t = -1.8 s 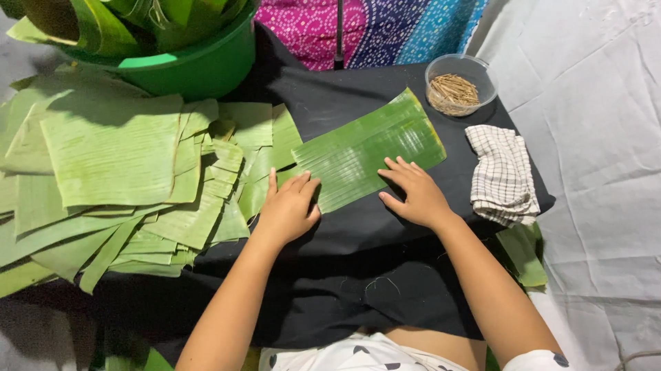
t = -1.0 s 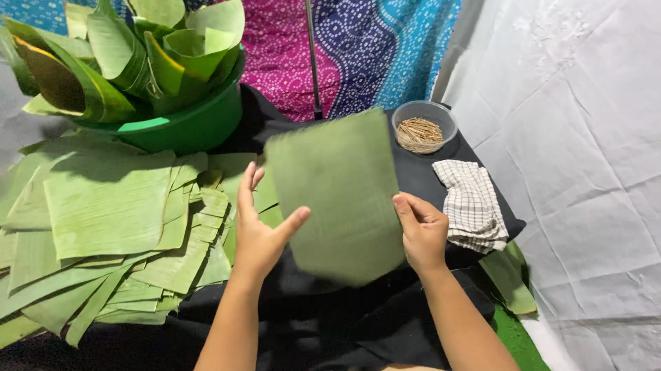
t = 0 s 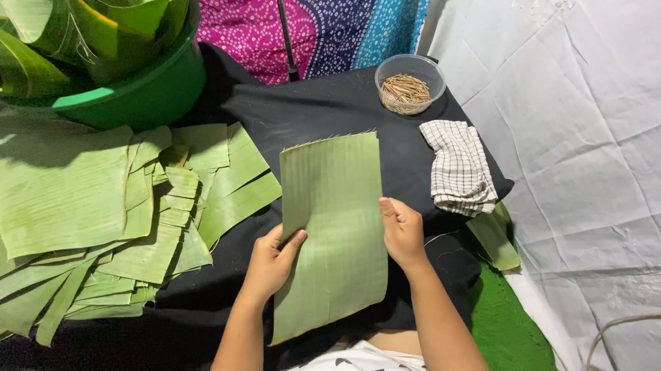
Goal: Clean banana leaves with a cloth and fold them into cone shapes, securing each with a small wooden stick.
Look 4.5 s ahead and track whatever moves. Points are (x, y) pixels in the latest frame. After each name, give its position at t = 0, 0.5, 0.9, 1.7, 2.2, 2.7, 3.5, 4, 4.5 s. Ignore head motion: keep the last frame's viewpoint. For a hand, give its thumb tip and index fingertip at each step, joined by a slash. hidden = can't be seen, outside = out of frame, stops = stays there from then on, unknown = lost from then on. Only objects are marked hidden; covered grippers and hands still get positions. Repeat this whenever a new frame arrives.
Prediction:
banana leaf piece: (333, 233) (333, 244) (354, 194) (327, 229) (305, 215) (308, 220) (351, 229) (349, 224) (345, 226)
left hand: (299, 234)/(302, 222) (303, 236)/(305, 227) (200, 250)/(285, 233) (279, 244)/(282, 216) (256, 226)/(264, 207) (284, 229)/(281, 238) (337, 272)/(342, 215) (317, 222)/(355, 252) (320, 228)/(353, 251)
right hand: (384, 200)/(382, 226) (407, 203)/(410, 180) (405, 188)/(416, 171) (390, 145)/(381, 189) (380, 162)/(379, 163) (352, 216)/(350, 213) (373, 247)/(353, 239) (361, 250)/(340, 220) (348, 261)/(340, 189)

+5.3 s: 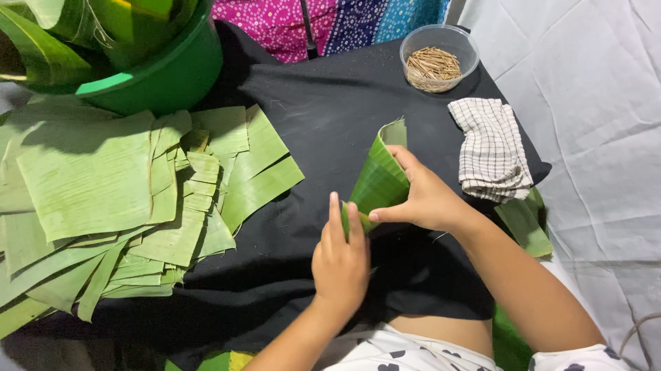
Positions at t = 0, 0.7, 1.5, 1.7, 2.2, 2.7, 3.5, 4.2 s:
banana leaf piece: (377, 185) (375, 191) (380, 76) (387, 73) (378, 62) (374, 58) (381, 55) (391, 56)
left hand: (358, 227)/(351, 205) (361, 203)/(393, 223) (362, 87)/(395, 90) (368, 82)/(402, 88) (359, 75)/(395, 89) (357, 73)/(390, 83) (363, 72)/(395, 82) (376, 74)/(402, 75)
right hand: (371, 217)/(373, 157) (393, 162)/(373, 172) (416, 88)/(411, 77) (412, 85)/(412, 83) (404, 63)/(408, 56) (404, 72)/(410, 72) (414, 69)/(421, 69) (399, 82)/(403, 80)

